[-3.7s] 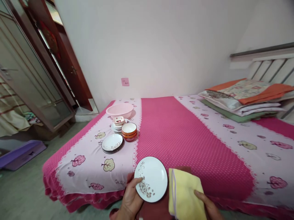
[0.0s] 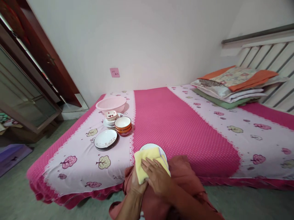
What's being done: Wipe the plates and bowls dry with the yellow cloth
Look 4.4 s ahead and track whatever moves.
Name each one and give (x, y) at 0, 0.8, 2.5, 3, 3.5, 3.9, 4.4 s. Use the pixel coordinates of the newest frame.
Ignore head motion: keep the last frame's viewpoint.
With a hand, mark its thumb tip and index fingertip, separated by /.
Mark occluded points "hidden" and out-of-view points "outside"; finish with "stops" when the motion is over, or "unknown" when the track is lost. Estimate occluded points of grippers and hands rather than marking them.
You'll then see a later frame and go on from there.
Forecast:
yellow cloth: (149, 162) (152, 163) (158, 137) (163, 167) (157, 138) (166, 156) (153, 145)
white floral plate with dark rim: (153, 159) (152, 158) (154, 160) (154, 154) (152, 155) (151, 157) (157, 166)
left hand: (139, 158)/(145, 154) (139, 153)/(148, 150) (157, 164)/(153, 149) (138, 148)/(151, 143) unknown
right hand: (148, 176)/(139, 165) (158, 174)/(143, 162) (160, 147)/(158, 129) (160, 177)/(150, 171) (154, 149)/(150, 133) (165, 169)/(160, 153) (150, 158)/(144, 142)

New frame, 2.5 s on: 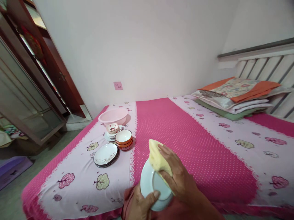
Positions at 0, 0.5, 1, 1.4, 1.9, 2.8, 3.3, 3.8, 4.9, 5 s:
yellow cloth: (158, 157) (166, 193) (158, 158) (169, 179) (154, 165) (165, 184) (174, 185) (182, 187) (176, 183) (161, 191)
white floral plate with dark rim: (156, 184) (155, 175) (153, 178) (152, 179) (158, 192) (163, 208) (149, 187) (158, 195) (156, 173) (148, 174)
left hand: (158, 190)/(154, 170) (138, 169)/(152, 162) unknown
right hand: (161, 168)/(159, 148) (162, 206)/(151, 198) (155, 171)/(150, 152) (168, 196)/(161, 176) (151, 181)/(144, 163) (161, 188)/(159, 178) (167, 164)/(159, 166) (169, 168)/(165, 171) (168, 184)/(167, 178) (167, 196)/(159, 192)

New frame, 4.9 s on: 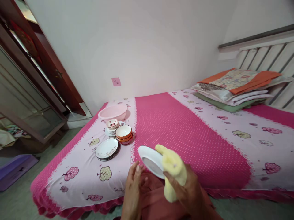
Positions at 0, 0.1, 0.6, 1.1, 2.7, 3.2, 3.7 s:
yellow cloth: (173, 170) (159, 179) (162, 181) (165, 183) (167, 182) (168, 184) (167, 186)
white floral plate with dark rim: (154, 163) (146, 164) (147, 174) (154, 187) hidden (160, 191) hidden
left hand: (138, 166)/(140, 161) (134, 165)/(146, 160) (139, 170)/(143, 165) (146, 176)/(148, 170) unknown
right hand: (165, 172)/(164, 167) (164, 182)/(157, 179) unknown

